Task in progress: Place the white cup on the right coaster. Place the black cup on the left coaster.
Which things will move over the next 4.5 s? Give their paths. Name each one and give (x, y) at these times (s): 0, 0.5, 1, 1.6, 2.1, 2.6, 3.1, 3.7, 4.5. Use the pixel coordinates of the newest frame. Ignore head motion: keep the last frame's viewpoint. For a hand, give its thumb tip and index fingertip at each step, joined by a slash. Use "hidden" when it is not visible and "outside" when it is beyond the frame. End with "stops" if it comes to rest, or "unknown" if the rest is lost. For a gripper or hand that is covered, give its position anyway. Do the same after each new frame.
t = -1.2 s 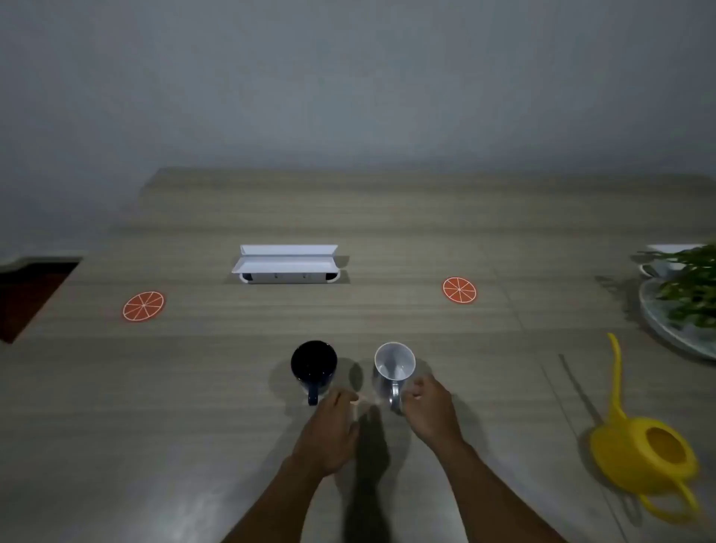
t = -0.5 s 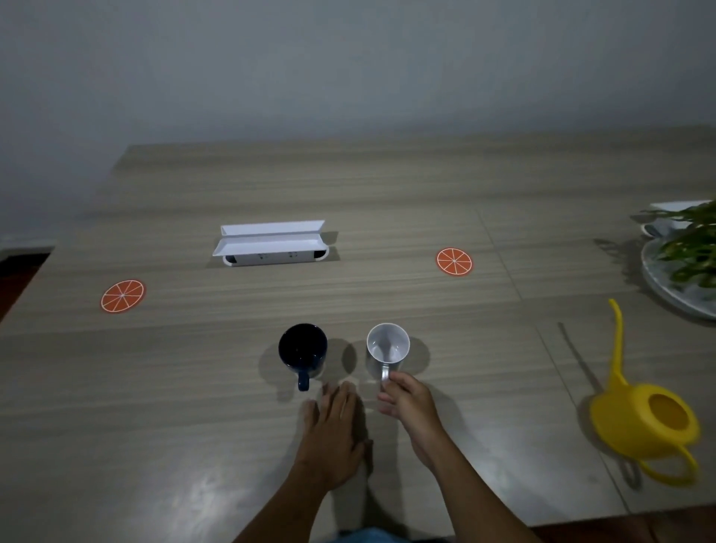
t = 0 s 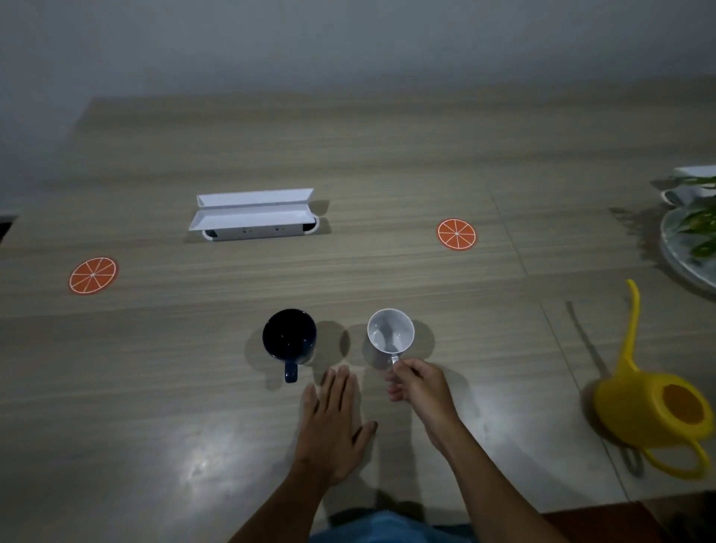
white cup: (390, 336) (448, 272) (476, 219) (470, 214) stops
black cup: (290, 338) (290, 338) (290, 338) (290, 338) (290, 338) (290, 338) (290, 338) (290, 337) (138, 325)
left hand: (372, 423)/(349, 379) (411, 338)/(387, 305) (423, 310)/(395, 285) (420, 312)/(394, 287) (420, 311)/(394, 286) (401, 343)/(387, 314) (321, 409)/(309, 382) (294, 375)/(307, 377) (122, 360)/(130, 375)
right hand: (396, 365)/(388, 374) (451, 298)/(443, 304) (481, 241)/(473, 243) (477, 235)/(470, 235) (476, 234)/(471, 234) (432, 332)/(434, 317) (376, 388)/(407, 349) (369, 400)/(404, 363) (200, 389)/(223, 347)

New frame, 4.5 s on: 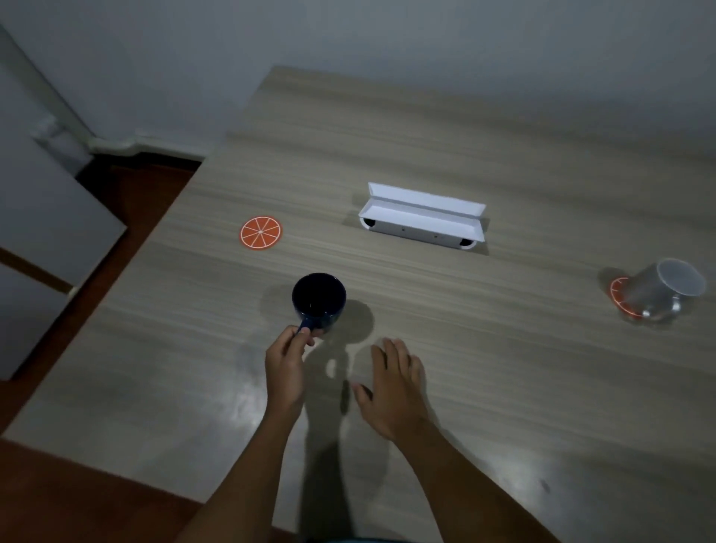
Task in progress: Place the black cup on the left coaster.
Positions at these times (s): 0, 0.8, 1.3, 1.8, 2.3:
black cup: (319, 300) (257, 240) (239, 210) (248, 206) (249, 208)
left hand: (305, 331)/(312, 349) (249, 270)/(249, 276) (233, 237)/(236, 239) (241, 230)/(243, 234) (241, 229)/(241, 226)
right hand: (354, 379)/(376, 343) (318, 364)/(345, 329) stops

